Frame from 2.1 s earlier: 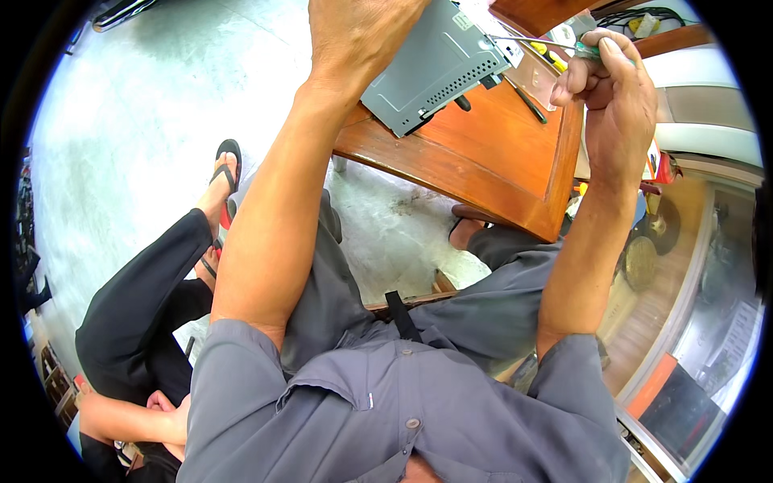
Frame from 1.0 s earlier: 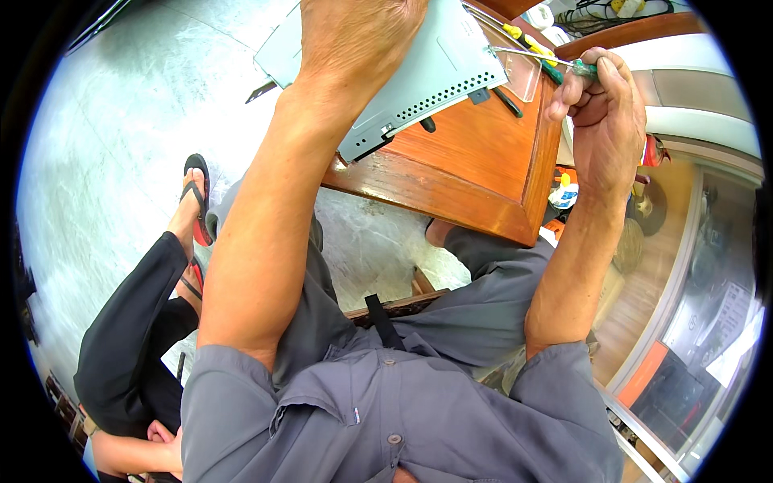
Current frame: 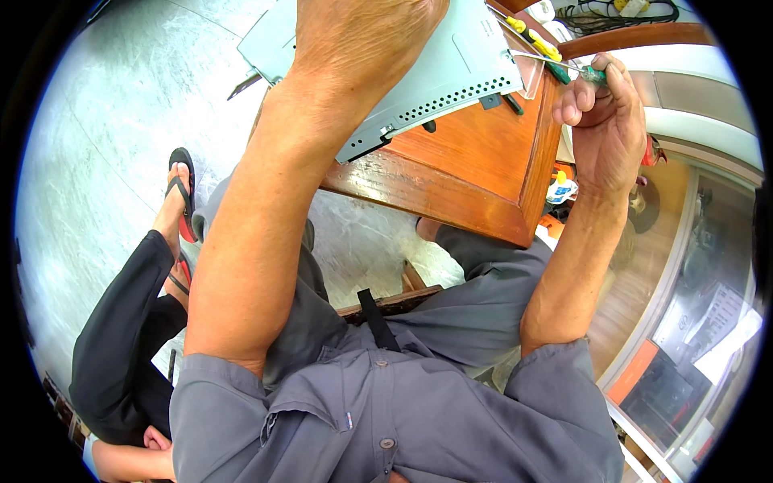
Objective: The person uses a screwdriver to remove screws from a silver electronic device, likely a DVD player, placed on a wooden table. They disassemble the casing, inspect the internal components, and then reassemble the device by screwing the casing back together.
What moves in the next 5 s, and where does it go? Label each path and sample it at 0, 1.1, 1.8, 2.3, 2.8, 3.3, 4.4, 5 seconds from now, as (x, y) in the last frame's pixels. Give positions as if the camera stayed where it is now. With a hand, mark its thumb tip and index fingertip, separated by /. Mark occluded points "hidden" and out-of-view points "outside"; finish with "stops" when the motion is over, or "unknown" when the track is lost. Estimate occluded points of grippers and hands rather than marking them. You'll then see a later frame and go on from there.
silver metal car stereo unit: (417, 72) (429, 69) (424, 66) (423, 66) (424, 66) (425, 66) (435, 79) (443, 89)
green-handled screwdriver: (570, 68) (611, 84) (576, 110) (572, 110) (568, 109) (601, 106) (598, 159) (601, 166)
right hand: (619, 73)/(592, 61) (647, 90)/(617, 73) (565, 109)/(573, 93) (559, 107)/(565, 92) (556, 107)/(560, 91) (630, 116)/(604, 87) (659, 168)/(607, 147) (659, 165)/(610, 146)

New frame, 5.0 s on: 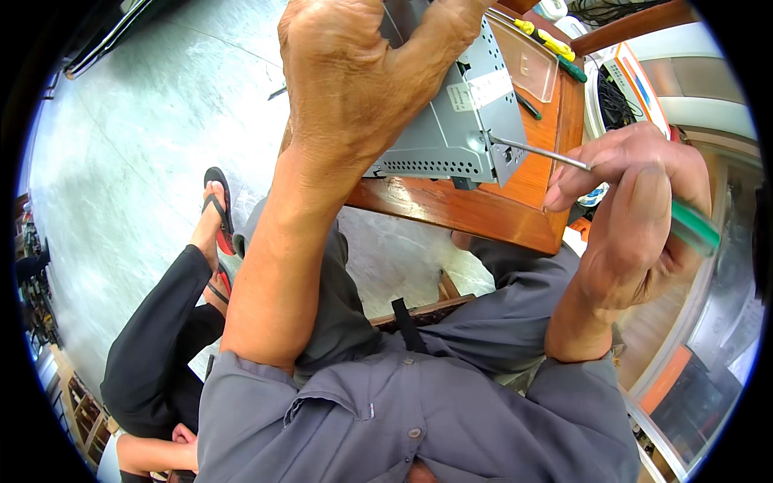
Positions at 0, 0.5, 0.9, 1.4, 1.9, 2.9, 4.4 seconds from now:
silver metal car stereo unit: (441, 109) (447, 105) (437, 99) (434, 94) (424, 90) (411, 90) (439, 98)
green-handled screwdriver: (598, 171) (589, 100) (561, 85) (585, 82) (581, 138) (544, 148) (535, 108)
left hand: outside outside outside outside outside outside (492, 34)/outside
right hand: (659, 164)/(607, 149) (632, 75)/(590, 88) (607, 60)/(573, 69) (628, 68)/(584, 60) (576, 136)/(582, 117) (508, 115)/(512, 92) (487, 102)/(510, 39)

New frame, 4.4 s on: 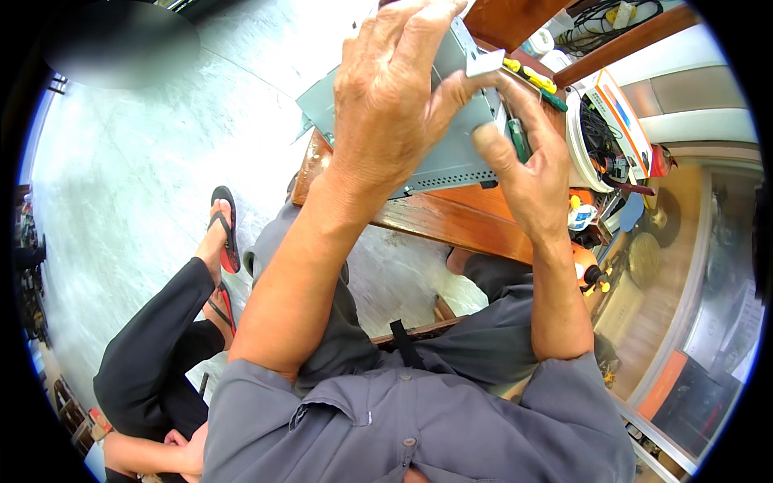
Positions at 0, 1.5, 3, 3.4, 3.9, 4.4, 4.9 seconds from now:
silver metal car stereo unit: (441, 127) (454, 108) (442, 113) (436, 107) (353, 125) (338, 129) (325, 125)
green-handled screwdriver: (516, 133) hidden hidden hidden (464, 237) (516, 161) (448, 180)
left hand: (481, 76)/(459, 0) (396, 95)/(402, 93) (347, 64)/(394, 80) (343, 62)/(390, 76) (344, 110)/(416, 116) (358, 85)/(434, 93) (343, 92)/(392, 85)
right hand: (477, 129)/(497, 77) (539, 122)/(516, 103) (551, 112)/(516, 105) (549, 112)/(514, 87) (414, 232)/(433, 124) (461, 181)/(484, 99) (411, 189)/(422, 114)

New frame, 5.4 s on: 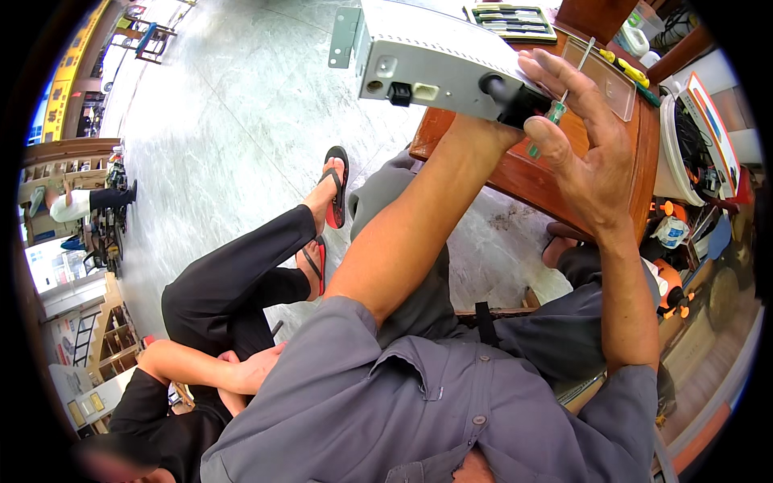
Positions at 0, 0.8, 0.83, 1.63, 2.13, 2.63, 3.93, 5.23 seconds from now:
silver metal car stereo unit: (441, 63) (486, 83) (488, 81) (519, 88) (518, 92) (512, 99) (531, 98) (551, 94)
green-handled screwdriver: (562, 103) (590, 76) (592, 77) (602, 72) (593, 68) (580, 66) hidden (621, 205)
left hand: (491, 48)/(520, 51) (565, 124)/(565, 99) (570, 135)/(568, 104) (479, 78)/(507, 93) (464, 83)/(499, 93) (465, 89)/(498, 94) (514, 126)/(493, 61) (514, 112)/(495, 55)
right hand: (521, 125)/(541, 57) (534, 127)/(540, 72) (540, 127)/(546, 72) (567, 126)/(571, 82) (566, 129)/(564, 80) (560, 124)/(568, 101) (567, 122)/(559, 75) (604, 174)/(616, 172)

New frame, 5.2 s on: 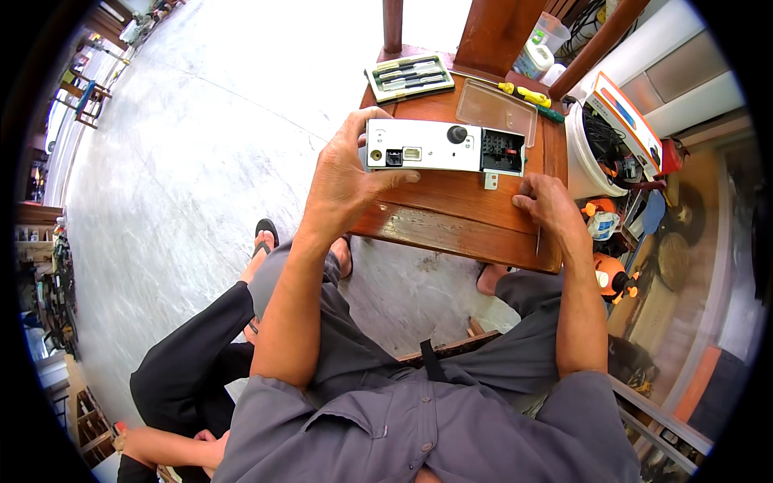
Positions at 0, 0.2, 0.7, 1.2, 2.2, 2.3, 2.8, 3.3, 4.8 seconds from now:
silver metal car stereo unit: (444, 147) (441, 148) (443, 149) (440, 149) (439, 154) (442, 163) (429, 171) (432, 171) (431, 131)
green-handled screwdriver: (537, 223) (538, 219) (542, 175) (525, 150) (509, 152) (545, 127) (535, 111) (498, 115) (548, 101)
left hand: (412, 173)/(389, 121) (410, 173)/(386, 122) (412, 176)/(391, 125) (414, 179)/(390, 123) (413, 184)/(389, 125) (409, 186)/(389, 129) (391, 196)/(378, 136) (393, 198)/(380, 129) (398, 116)/(364, 81)
right hand: (515, 200)/(527, 194) (531, 187)/(545, 186) (543, 187)/(552, 184) (546, 151)/(547, 133) (535, 153)/(531, 137) (567, 133)/(561, 118) (533, 110)/(528, 104) (500, 115)/(497, 109) (562, 103)/(551, 93)

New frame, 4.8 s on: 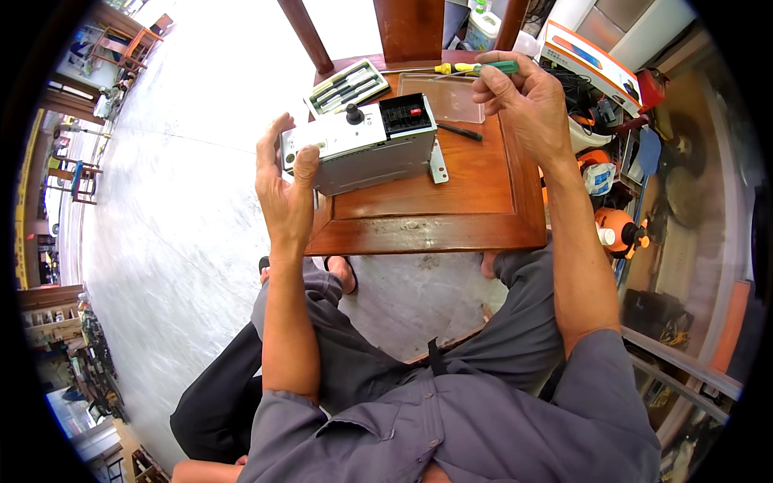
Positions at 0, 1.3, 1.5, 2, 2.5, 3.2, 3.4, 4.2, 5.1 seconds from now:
green-handled screwdriver: (469, 71) (425, 140) (434, 132) (406, 137) (423, 135) (442, 148) (441, 148) (444, 148) (435, 148)
small silver screw: hidden (371, 160) (370, 157) (380, 166) (364, 165) (377, 173) (379, 174) (382, 175) (373, 170)
left hand: (316, 142)/(289, 116) (360, 165)/(370, 159) (350, 164)/(370, 161) (362, 169)/(384, 164) (348, 167)/(369, 168) (357, 170)/(378, 170) (359, 172)/(380, 173) (363, 175)/(383, 175) (363, 172)/(372, 168)
right hand: (488, 68)/(477, 62) (444, 140)/(431, 120) (460, 132)/(443, 113) (420, 158)/(410, 127) (440, 141)/(430, 119) (469, 128)/(456, 122) (469, 128)/(456, 125) (473, 126)/(459, 123) (452, 136)/(448, 131)

